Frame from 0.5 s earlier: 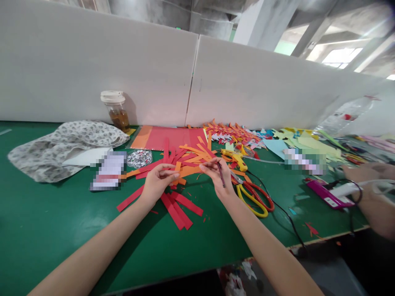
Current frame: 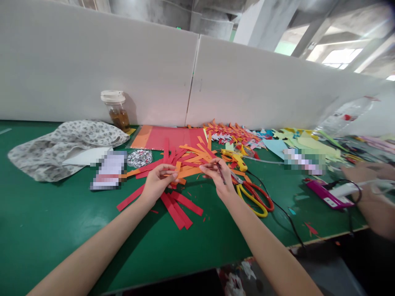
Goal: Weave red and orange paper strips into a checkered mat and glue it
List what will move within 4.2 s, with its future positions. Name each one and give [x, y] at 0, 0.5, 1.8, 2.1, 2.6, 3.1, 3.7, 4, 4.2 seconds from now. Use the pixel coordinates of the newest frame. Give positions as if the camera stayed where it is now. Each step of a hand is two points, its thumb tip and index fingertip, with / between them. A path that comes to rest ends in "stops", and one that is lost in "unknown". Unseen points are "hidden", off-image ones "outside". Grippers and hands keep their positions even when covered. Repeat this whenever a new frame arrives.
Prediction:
orange paper strips: [189, 171] [182, 189] [184, 184] [189, 176] [186, 172] [187, 173] [186, 171] [185, 171] [174, 176]
left hand: [180, 174]/[176, 169] [188, 183]/[189, 187] [187, 181]/[185, 186] [186, 184]/[185, 184] [179, 179]/[182, 170] [181, 176]/[182, 175] [175, 170]/[175, 166] [178, 179]/[175, 169] [177, 182]/[176, 173]
right hand: [201, 167]/[211, 164] [192, 177]/[200, 170] [192, 177]/[202, 171] [196, 170]/[206, 167] [194, 175]/[204, 167] [194, 173]/[203, 167] [197, 171]/[206, 166] [202, 166]/[212, 163] [205, 167]/[212, 157]

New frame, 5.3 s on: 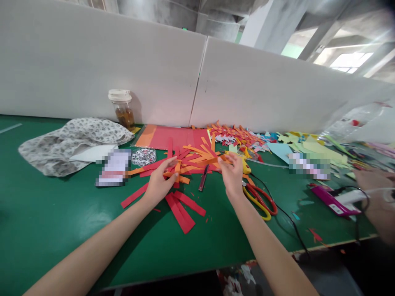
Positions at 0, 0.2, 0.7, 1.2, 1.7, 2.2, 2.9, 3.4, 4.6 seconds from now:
orange paper strips: [173, 173] [175, 172] [181, 172] [182, 171] [185, 171] [187, 172] [188, 176] [189, 174] [183, 185]
red paper strip: [190, 204] [190, 204] [187, 198] [199, 182] [193, 191] [192, 190] [193, 183] [193, 181] [191, 177]
left hand: [177, 173]/[177, 157] [177, 171]/[177, 159] [176, 175]/[182, 167] [176, 167]/[179, 163] [181, 173]/[189, 168] [182, 176]/[192, 171] [185, 178]/[190, 177] [187, 184]/[186, 169] [187, 176]/[188, 175]
right hand: [219, 158]/[226, 154] [202, 169]/[206, 165] [184, 201]/[190, 196] [194, 175]/[199, 180] [189, 190]/[194, 191] [189, 191]/[194, 192] [192, 182]/[196, 179] [193, 180]/[196, 177] [198, 173]/[201, 170]

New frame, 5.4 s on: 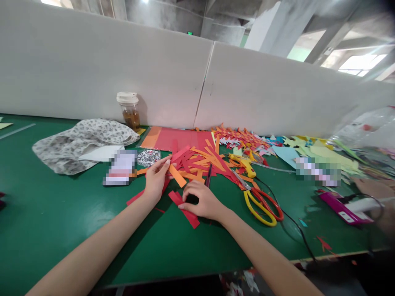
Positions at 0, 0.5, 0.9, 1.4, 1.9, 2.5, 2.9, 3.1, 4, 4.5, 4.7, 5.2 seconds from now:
orange paper strips: [177, 175] [183, 171] [186, 173] [183, 172] [179, 171] [181, 172] [184, 174] [183, 174] [183, 175] stops
red paper strip: [179, 155] [180, 155] [184, 158] [185, 159] [184, 159] [187, 160] [190, 164] [190, 164] [191, 167] stops
red paper strip: [187, 206] [211, 163] [214, 166] [211, 170] [203, 192] [201, 196] [201, 195] [201, 200] [197, 201] stops
left hand: [172, 160]/[171, 157] [173, 167]/[174, 157] [176, 164]/[177, 160] [177, 163]/[177, 164] [173, 161]/[173, 164] [176, 162]/[177, 166] [181, 165]/[181, 167] [180, 165]/[180, 166] [180, 165]/[183, 166] [181, 166]/[183, 166] [181, 166]/[183, 167] [183, 167]/[184, 171]
right hand: [179, 206]/[185, 203] [208, 167]/[209, 168] [215, 164]/[212, 163] [212, 166]/[209, 168] [205, 188]/[210, 195] [200, 194]/[205, 199] [200, 193]/[205, 199] [200, 197]/[205, 201] [197, 200]/[203, 203] stops

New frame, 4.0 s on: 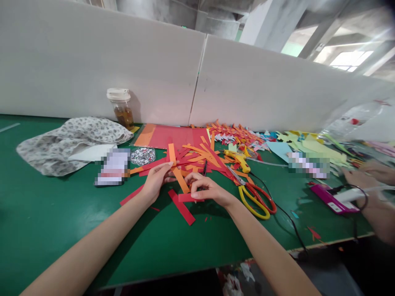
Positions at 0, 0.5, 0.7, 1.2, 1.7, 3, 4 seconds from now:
orange paper strips: [178, 173] [178, 173] [178, 173] [179, 175] [182, 177] [190, 189] [194, 190]
red paper strip: [186, 164] [186, 164] [187, 164] [188, 166] [189, 169] [193, 170] [196, 169]
red paper strip: [191, 197] [191, 198] [192, 198] [190, 197] [190, 194] [200, 175] [200, 174]
left hand: [174, 163]/[177, 163] [175, 163]/[177, 163] [176, 163]/[178, 164] [177, 164]/[178, 168] [183, 171]/[183, 171] [181, 169]/[186, 174] [186, 175]/[190, 174]
right hand: [191, 197]/[197, 200] [192, 198]/[196, 201] [192, 197]/[197, 200] [190, 197]/[194, 200] [190, 194]/[194, 198] [194, 174]/[203, 168] [196, 173]/[205, 165]

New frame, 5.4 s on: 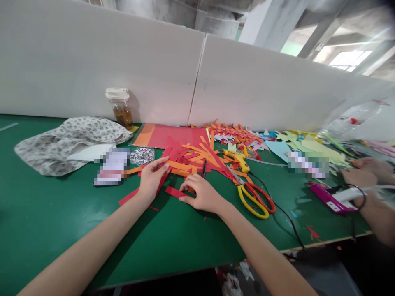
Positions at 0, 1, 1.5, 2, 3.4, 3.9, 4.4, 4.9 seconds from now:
orange paper strips: [181, 169] [182, 170] [181, 170] [182, 170] [185, 182] [186, 187] [190, 187] [192, 185]
red paper strip: [169, 151] [172, 153] [174, 153] [176, 155] [189, 173] [190, 171] [190, 167] [189, 161]
red paper strip: [175, 155] [178, 155] [179, 155] [181, 158] [191, 177] [190, 177] [193, 172] [194, 167]
red paper strip: [179, 195] [205, 164] [204, 169] [202, 180] [195, 193] [192, 188] [194, 179] [198, 172]
left hand: [171, 164]/[169, 158] [176, 170]/[172, 159] [176, 166]/[173, 161] [176, 167]/[174, 162] [176, 179]/[183, 175] [175, 182]/[184, 178] [184, 179]/[186, 174] [186, 179]/[186, 172]
right hand: [180, 200]/[182, 194] [207, 160]/[206, 165] [207, 161]/[208, 167] [203, 174]/[206, 179] [194, 188]/[201, 193] [191, 184]/[197, 188] [194, 175]/[197, 176] [195, 171]/[201, 163]

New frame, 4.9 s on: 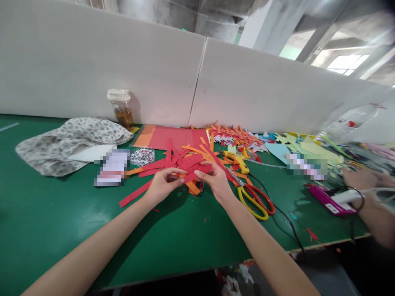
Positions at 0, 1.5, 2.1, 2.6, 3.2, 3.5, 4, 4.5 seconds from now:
orange paper strips: [193, 187] [193, 195] [193, 194] [192, 195] [191, 192] [191, 194] [191, 192] [191, 189]
red paper strip: [189, 163] [193, 178] [198, 174] [200, 170] [197, 171] [198, 172] [196, 169] [195, 168]
red paper strip: [194, 169] [197, 183] [199, 181] [201, 177] [200, 177] [200, 179] [198, 176] [197, 174]
red paper strip: [198, 173] [201, 189] [201, 187] [200, 186] [200, 186] [200, 188] [199, 183] [197, 179]
left hand: [186, 181]/[186, 174] [191, 193]/[191, 173] [192, 191]/[193, 175] [191, 190]/[192, 175] [190, 188]/[191, 173] [189, 189]/[191, 175] [189, 187]/[190, 173] [188, 180]/[188, 171]

